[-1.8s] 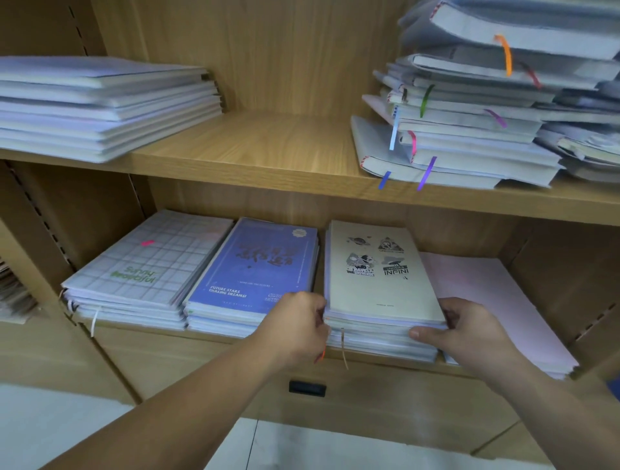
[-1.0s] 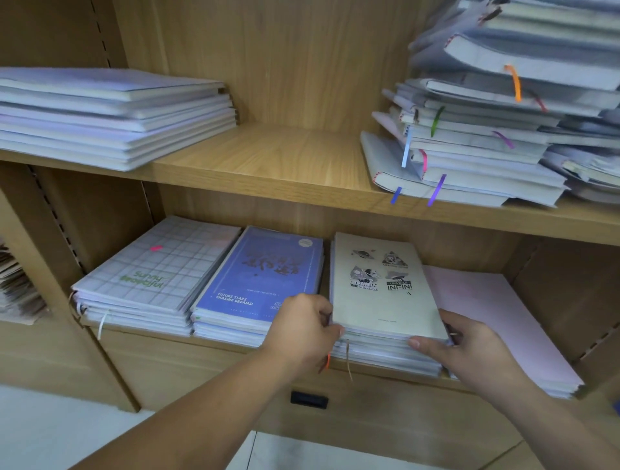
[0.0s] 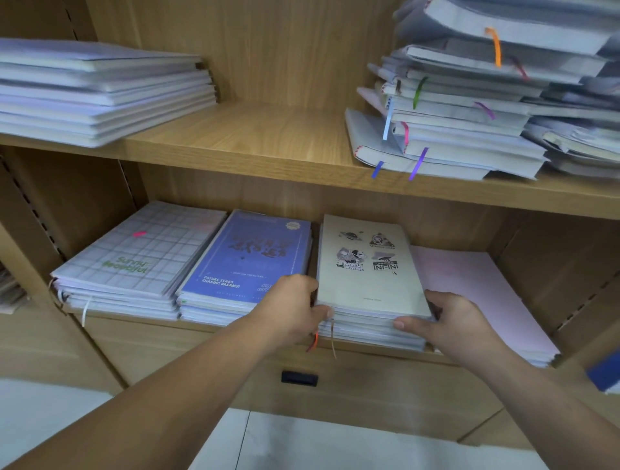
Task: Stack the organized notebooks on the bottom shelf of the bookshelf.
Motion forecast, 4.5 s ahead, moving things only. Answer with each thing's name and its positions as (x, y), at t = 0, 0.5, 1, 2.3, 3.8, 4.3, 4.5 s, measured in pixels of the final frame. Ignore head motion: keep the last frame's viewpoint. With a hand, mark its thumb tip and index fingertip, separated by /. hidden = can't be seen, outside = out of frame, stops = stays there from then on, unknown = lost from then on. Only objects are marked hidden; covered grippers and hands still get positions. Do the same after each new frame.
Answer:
left hand: (330, 311)/(308, 311) (326, 328)/(311, 333) (329, 312)/(312, 321) (333, 314)/(314, 313) (347, 302)/(318, 303) (337, 278)/(322, 275) (337, 280)/(317, 256)
right hand: (393, 323)/(413, 319) (391, 337)/(430, 340) (400, 336)/(421, 334) (399, 333)/(425, 339) (399, 287)/(411, 297) (396, 274)/(412, 289) (394, 277)/(409, 273)

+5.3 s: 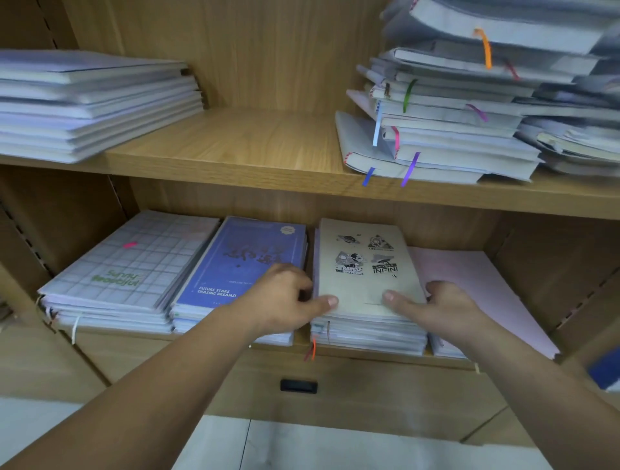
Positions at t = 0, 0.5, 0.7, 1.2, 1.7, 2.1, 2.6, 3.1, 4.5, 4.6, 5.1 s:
stack of notebooks with cream illustrated cover: (367, 270) (363, 280) (364, 287) (370, 283) (373, 281) (376, 287) (374, 284) (374, 285) (366, 286) (370, 284) (370, 279)
left hand: (333, 292)/(293, 306) (330, 312)/(300, 317) (318, 308)/(296, 313) (319, 340)/(304, 333) (319, 336)/(308, 341) (333, 320)/(309, 328) (332, 312)/(311, 322) (328, 309)/(305, 324) (338, 308)/(312, 322) (338, 308)/(312, 324) (334, 306)/(307, 321)
right hand: (385, 292)/(410, 304) (386, 325)/(413, 322) (392, 332)/(417, 325) (392, 352)/(423, 347) (395, 354)/(422, 345) (391, 337)/(421, 336) (396, 334)/(434, 335) (392, 328)/(401, 300) (401, 302)/(436, 328) (397, 306)/(426, 326) (402, 305)/(425, 314)

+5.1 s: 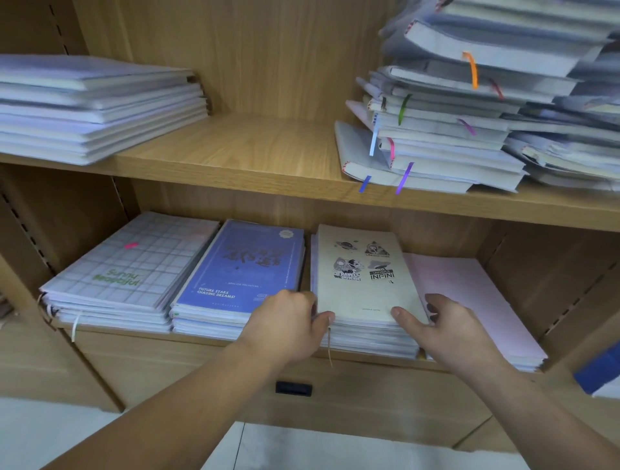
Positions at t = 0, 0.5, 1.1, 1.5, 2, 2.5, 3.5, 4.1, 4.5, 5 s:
notebooks with blue watercolor cover: (77, 71) (77, 71) (56, 62) (76, 72) (82, 68) (87, 74) (68, 79) (95, 83) (115, 113) (342, 401)
left hand: (330, 308)/(304, 321) (252, 282)/(243, 289) outside outside outside outside outside outside outside unknown
right hand: (396, 307)/(418, 317) (258, 245)/(286, 258) (10, 11)/(106, 35) (69, 52)/(146, 61) (18, 80)/(97, 79) (38, 102)/(140, 65) (40, 138)/(118, 65) (114, 61)/(144, 85) (106, 108)/(160, 130) outside/(422, 358)

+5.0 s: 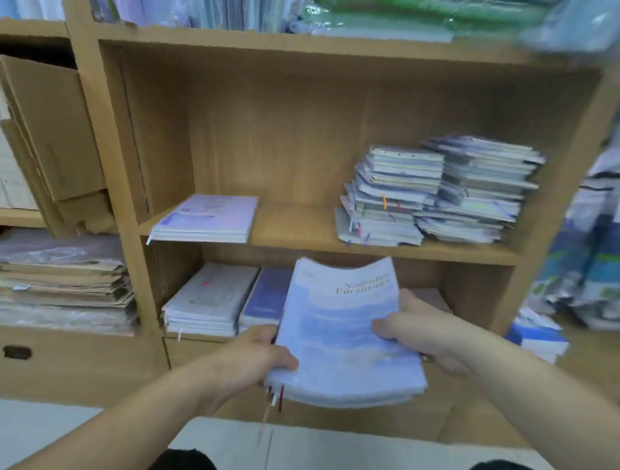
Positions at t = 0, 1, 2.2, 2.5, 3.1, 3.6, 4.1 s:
notebooks with blue watercolor cover: (344, 328) (422, 294) (363, 288) stops
left hand: (302, 365)/(308, 351) (395, 303)/(395, 299) (345, 298)/(327, 306) (343, 326)/(324, 321) (341, 323)/(321, 322) (339, 317)/(319, 321) (341, 296)/(328, 309)
right hand: (375, 332)/(365, 299) (439, 288)/(441, 281) (377, 292)/(391, 292) (372, 333)/(376, 321) (377, 330)/(384, 319) (380, 321)/(386, 321) (387, 296)/(394, 321)

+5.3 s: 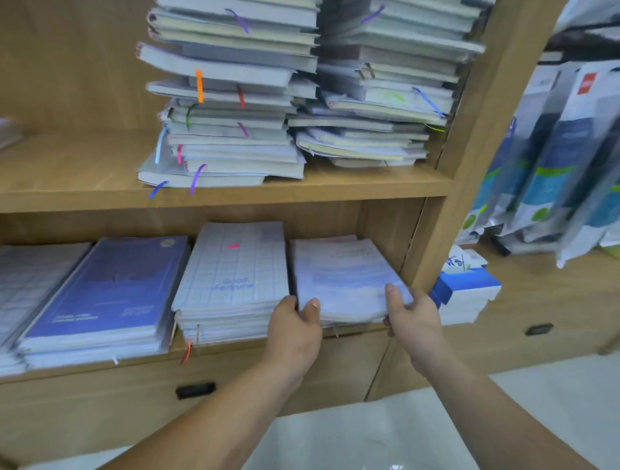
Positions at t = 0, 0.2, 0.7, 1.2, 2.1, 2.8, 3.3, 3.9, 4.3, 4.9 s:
notebooks with blue watercolor cover: (344, 278) (343, 286) (342, 281) (338, 268) (339, 266) (339, 268) (339, 269) (332, 268) stops
pale blue grid Good Fortune notebook: (235, 266) (235, 266) (235, 266) (235, 266) (235, 266) (235, 266) (235, 266) (243, 265) (246, 265) (250, 266)
left hand: (318, 294)/(311, 314) (322, 331)/(317, 329) (323, 343)/(317, 336) (313, 317)/(308, 336) (309, 314)/(302, 329) (298, 319)/(301, 320) (312, 333)/(304, 335) (202, 321)/(170, 327) (195, 317)/(167, 328) outside
right hand: (390, 281)/(389, 292) (373, 297)/(379, 311) (370, 330)/(375, 316) (365, 306)/(383, 302) (375, 304)/(396, 305) (362, 306)/(392, 308) (359, 306)/(375, 287) (269, 315)/(294, 311) (272, 313)/(301, 309) outside

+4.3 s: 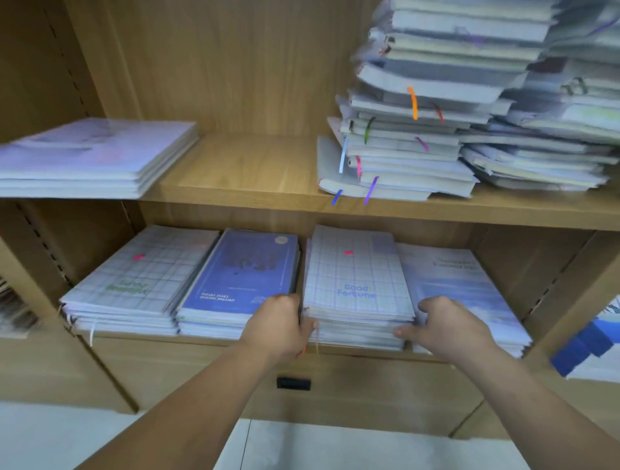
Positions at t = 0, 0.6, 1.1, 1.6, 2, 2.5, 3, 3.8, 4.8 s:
notebooks with lilac picture cover: (102, 150) (102, 150) (80, 156) (41, 329) (100, 300) (137, 263) (143, 260) (134, 259) (135, 258)
left hand: (317, 316)/(296, 322) outside outside outside outside (55, 277)/(60, 286) (70, 270)/(77, 275) (68, 303)/(66, 298) (82, 301)/(69, 299)
right hand: (392, 326)/(423, 328) (118, 137)/(163, 160) (124, 151)/(152, 149) (91, 341)/(71, 291) (139, 296)/(148, 274) (149, 272)/(164, 259) (143, 273)/(174, 253) (125, 311)/(151, 311) (133, 303)/(148, 305)

